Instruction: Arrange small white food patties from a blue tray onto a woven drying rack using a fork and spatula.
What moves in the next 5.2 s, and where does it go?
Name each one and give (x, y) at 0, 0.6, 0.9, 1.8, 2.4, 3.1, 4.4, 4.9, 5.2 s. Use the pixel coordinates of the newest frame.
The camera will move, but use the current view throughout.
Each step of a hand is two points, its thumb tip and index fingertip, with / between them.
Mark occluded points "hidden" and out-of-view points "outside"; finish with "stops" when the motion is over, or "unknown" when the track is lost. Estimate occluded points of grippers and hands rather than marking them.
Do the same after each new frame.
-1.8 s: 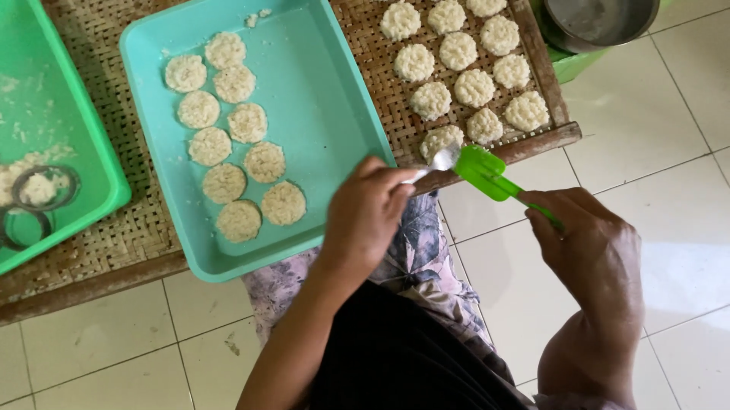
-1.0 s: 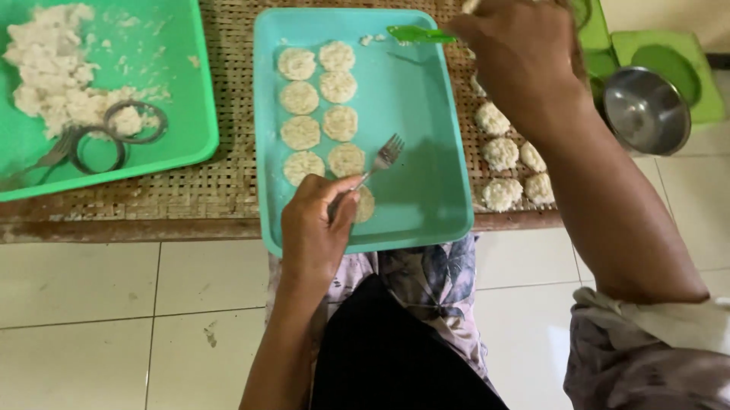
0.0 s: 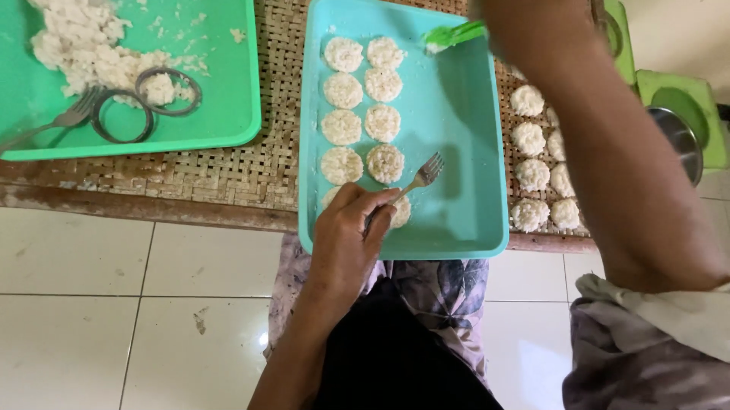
metal fork: (411, 187) (417, 186) (413, 184) (531, 217) (525, 218) (527, 224) (526, 208) (526, 206) (525, 200)
green plastic spatula: (462, 33) (468, 69) (452, 60) (577, 244) (583, 247) (602, 245) (588, 228) (584, 226) (578, 225)
left hand: (390, 212)/(396, 194) (396, 212)/(400, 193) (390, 209)/(398, 188) (509, 227)/(514, 214) (496, 229)/(515, 216) (507, 235)/(515, 220) (507, 223)/(509, 209) (504, 221)/(511, 207) (503, 217)/(510, 203)
right hand: (511, 22)/(503, 32) (499, 75)/(492, 78) (481, 75)/(475, 66) (600, 276)/(603, 257) (610, 278)/(610, 259) (628, 282)/(633, 262) (622, 256)/(614, 243) (618, 256)/(613, 239) (615, 256)/(605, 238)

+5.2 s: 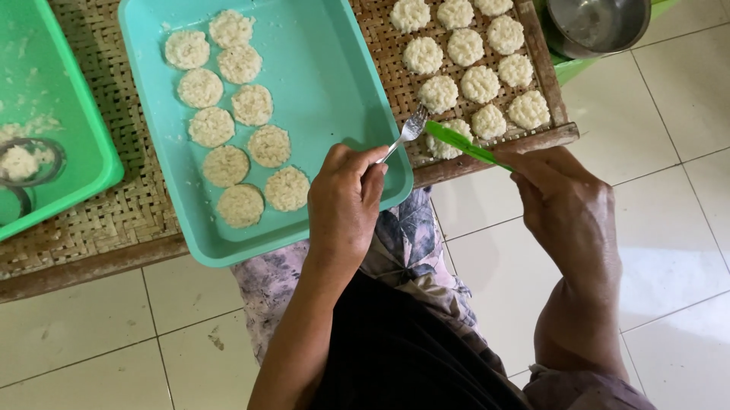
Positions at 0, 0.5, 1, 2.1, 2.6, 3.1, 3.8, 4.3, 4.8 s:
green plastic spatula: (471, 148) (467, 151) (510, 135) (484, 143) (476, 164) (480, 157) (491, 136) (489, 128) (516, 122)
right hand: (517, 170)/(500, 154) (515, 172)/(496, 157) (555, 162)/(546, 138) (531, 165)/(518, 149) (526, 183)/(511, 165) (524, 177)/(510, 154) (539, 154)/(526, 136) (534, 144)/(523, 130) (561, 139)/(550, 123)

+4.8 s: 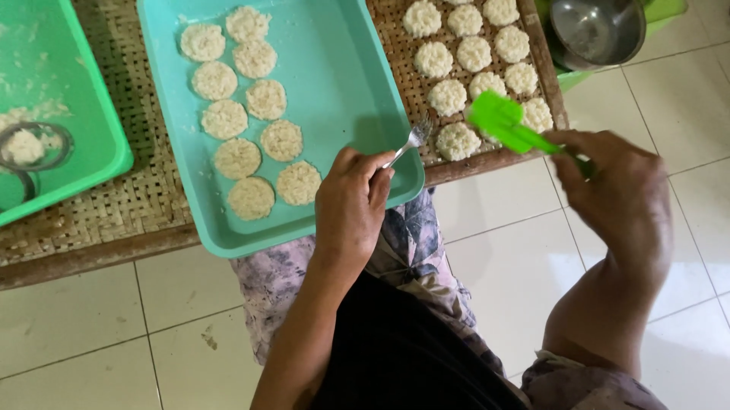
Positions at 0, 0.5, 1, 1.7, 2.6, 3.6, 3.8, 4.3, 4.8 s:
metal fork: (405, 148) (411, 149) (410, 149) (410, 149) (408, 150) (299, 149) (229, 165) (199, 213) (196, 226)
green plastic spatula: (519, 132) (520, 158) (510, 150) (492, 159) (508, 147) (508, 129) (440, 140) (386, 165) (355, 152)
left hand: (388, 176)/(390, 158) (393, 174)/(394, 157) (393, 174)/(393, 157) (393, 176)/(394, 159) (392, 176)/(392, 158) (290, 180)/(287, 161) (226, 203)/(216, 180) (198, 248)/(184, 225) (192, 264)/(177, 249)
right hand: (561, 150)/(552, 134) (557, 182)/(549, 163) (548, 167)/(538, 155) (534, 179)/(523, 162) (547, 168)/(538, 152) (556, 165)/(556, 142) (488, 179)/(484, 138) (429, 175)/(414, 151) (393, 134)/(379, 128)

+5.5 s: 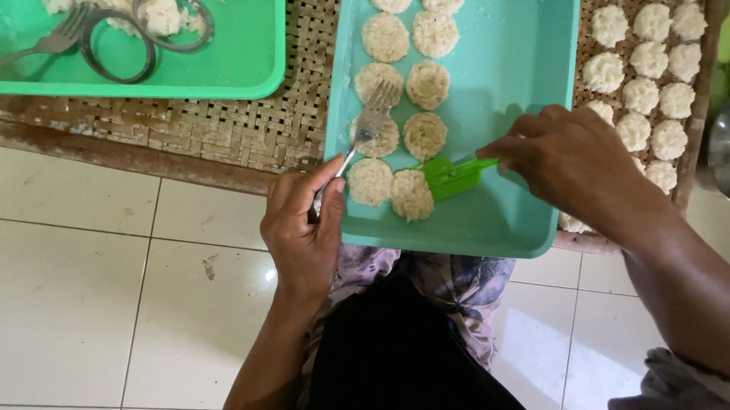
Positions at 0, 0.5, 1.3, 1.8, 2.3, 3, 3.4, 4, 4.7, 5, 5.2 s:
metal fork: (356, 146) (364, 143) outside outside outside outside outside outside outside outside outside
green plastic spatula: (463, 172) (467, 186) outside outside outside outside outside outside outside outside outside
round white patty: (412, 195) (414, 201) outside outside outside outside outside stops
left hand: (342, 183)/(337, 158) (348, 180)/(343, 155) outside outside outside outside outside outside outside outside outside
right hand: (508, 165)/(486, 147) (510, 186)/(490, 172) (722, 16)/outside (694, 17)/(691, 5) (703, 15)/(684, 15) outside outside outside outside outside outside

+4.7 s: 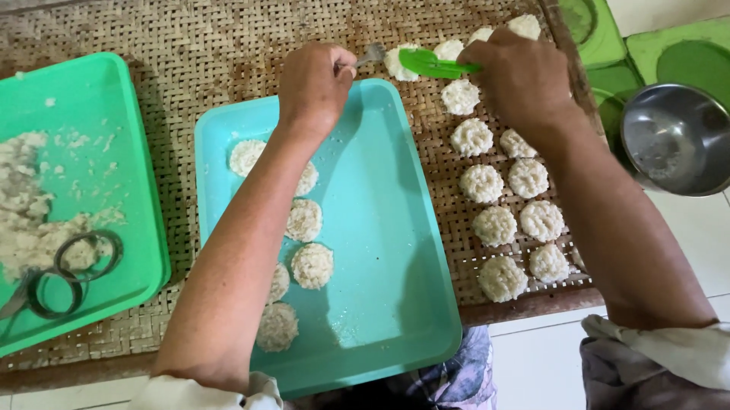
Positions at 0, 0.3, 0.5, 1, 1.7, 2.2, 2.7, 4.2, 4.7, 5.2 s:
metal fork: (363, 59) (362, 57) (361, 59) (360, 59) (356, 55) (346, 50) (342, 49) (352, 50) (351, 46) (348, 54)
green plastic spatula: (439, 66) (448, 54) (443, 38) (437, 53) (431, 61) (423, 36) (414, 33) hidden hidden (442, 41)
left hand: (347, 73)/(357, 70) (347, 69)/(356, 69) (346, 73)/(355, 73) (345, 72)/(355, 75) (340, 71)/(349, 63) (326, 64)/(335, 53) (325, 66)/(333, 58) (335, 67)/(342, 55) (333, 66)/(341, 55) (330, 67)/(338, 59)
right hand: (478, 66)/(464, 58) (484, 56)/(472, 50) (492, 42)/(474, 31) (478, 60)/(467, 50) (472, 66)/(458, 58) (460, 38)/(456, 28) (455, 21)/(454, 25) unknown

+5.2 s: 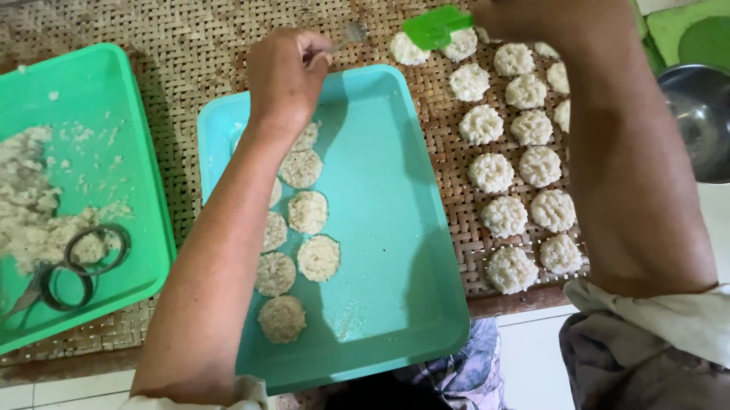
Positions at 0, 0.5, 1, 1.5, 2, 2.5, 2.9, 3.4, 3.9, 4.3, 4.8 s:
metal fork: (341, 41) (335, 44) (258, 124) (246, 271) (245, 292) (240, 299) (239, 301) (244, 303) stops
green plastic spatula: (443, 25) (433, 39) (421, 154) (378, 191) (345, 198) (314, 212) (303, 220) (284, 237) (277, 241) (280, 229) (288, 238)
left hand: (322, 56)/(330, 47) (319, 62)/(325, 49) (246, 155)/(247, 135) (240, 299)/(233, 282) (243, 319)/(235, 301) (238, 328)/(233, 309) (238, 331)/(232, 311) (243, 332)/(236, 312) stops
right hand: (477, 4)/(485, 14) (488, 29)/(494, 47) (470, 150)/(452, 137) (415, 198)/(399, 181) (384, 194)/(371, 182) (325, 187)/(328, 189) (310, 189)/(314, 200) (302, 212)/(291, 218) (296, 214)/(288, 222) (285, 207)/(289, 210) (302, 205)/(304, 218)

